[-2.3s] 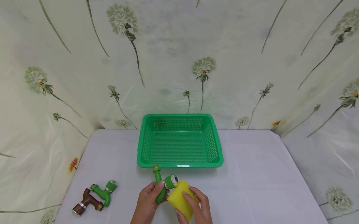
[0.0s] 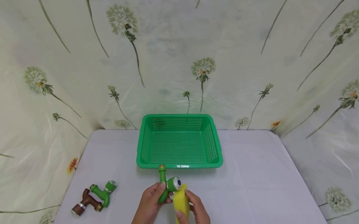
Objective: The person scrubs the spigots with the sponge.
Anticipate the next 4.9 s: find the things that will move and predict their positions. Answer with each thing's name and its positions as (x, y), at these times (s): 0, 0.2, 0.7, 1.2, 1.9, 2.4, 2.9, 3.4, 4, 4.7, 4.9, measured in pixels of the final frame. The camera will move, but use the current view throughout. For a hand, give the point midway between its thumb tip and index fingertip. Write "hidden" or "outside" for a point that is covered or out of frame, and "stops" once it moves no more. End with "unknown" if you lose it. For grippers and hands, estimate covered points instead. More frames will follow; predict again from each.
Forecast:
yellow sponge: (181, 203) (187, 199) (187, 201) (194, 194) (194, 193) (190, 195) (192, 194) (189, 201) (183, 208) (183, 203) (182, 207)
left hand: (175, 182) (175, 182) (175, 183) (176, 184) (178, 185) (177, 188) (179, 188) (176, 184) (172, 181) stops
right hand: (188, 195) (193, 191) (192, 192) (199, 188) (200, 185) (195, 186) (202, 184) (197, 189) (192, 194) stops

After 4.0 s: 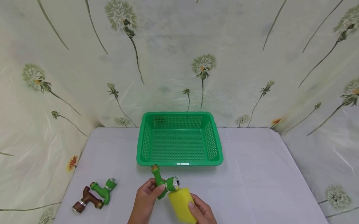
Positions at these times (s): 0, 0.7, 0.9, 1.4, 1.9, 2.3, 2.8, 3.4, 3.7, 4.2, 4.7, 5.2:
green spigot: (164, 184) (166, 183) (163, 182) (166, 184) (165, 186) (170, 192) (174, 196) (175, 198) (175, 201) (178, 205) stops
yellow sponge: (183, 206) (184, 201) (182, 205) (186, 200) (195, 194) (192, 201) (198, 194) (197, 196) (195, 197) (197, 198) (195, 202) (195, 204)
left hand: (172, 180) (174, 180) (172, 179) (175, 181) (174, 183) (177, 188) (180, 192) (180, 194) (183, 196) (185, 200) (185, 202) (183, 199)
right hand: (192, 192) (193, 188) (192, 190) (194, 187) (203, 181) (196, 189) (206, 183) (202, 187) (200, 192) (200, 191) (199, 195) (200, 195)

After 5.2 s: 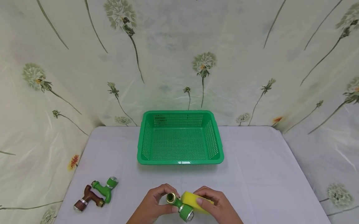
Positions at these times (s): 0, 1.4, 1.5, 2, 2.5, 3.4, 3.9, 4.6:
green spigot: (179, 205) (171, 190) (173, 193) (168, 187) (165, 181) (160, 181) (162, 183) (162, 185)
yellow sponge: (196, 203) (193, 205) (190, 205) (184, 208) (184, 199) (183, 202) (182, 200) (186, 198)
left hand: (183, 198) (177, 184) (179, 186) (174, 180) (172, 176) (169, 173) (171, 174) (172, 176)
right hand: (201, 194) (199, 190) (197, 190) (192, 192) (187, 191) (185, 197) (185, 195) (190, 193)

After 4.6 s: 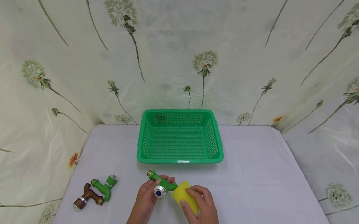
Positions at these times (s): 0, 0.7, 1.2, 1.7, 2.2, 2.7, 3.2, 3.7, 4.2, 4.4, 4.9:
green spigot: (162, 184) (164, 192) (168, 198) (171, 199) (170, 198) (171, 199) (169, 198) (170, 199) (171, 201) (171, 200) (166, 197)
yellow sponge: (186, 197) (193, 193) (187, 194) (194, 190) (203, 189) (199, 190) (199, 190) (199, 189) (195, 187) (188, 190) (184, 197)
left hand: (172, 175) (175, 178) (181, 183) (183, 185) (182, 184) (183, 184) (181, 183) (181, 184) (183, 186) (184, 185) (180, 186)
right hand: (189, 192) (197, 187) (190, 191) (197, 188) (204, 189) (200, 189) (201, 190) (200, 187) (198, 187) (192, 190) (188, 196)

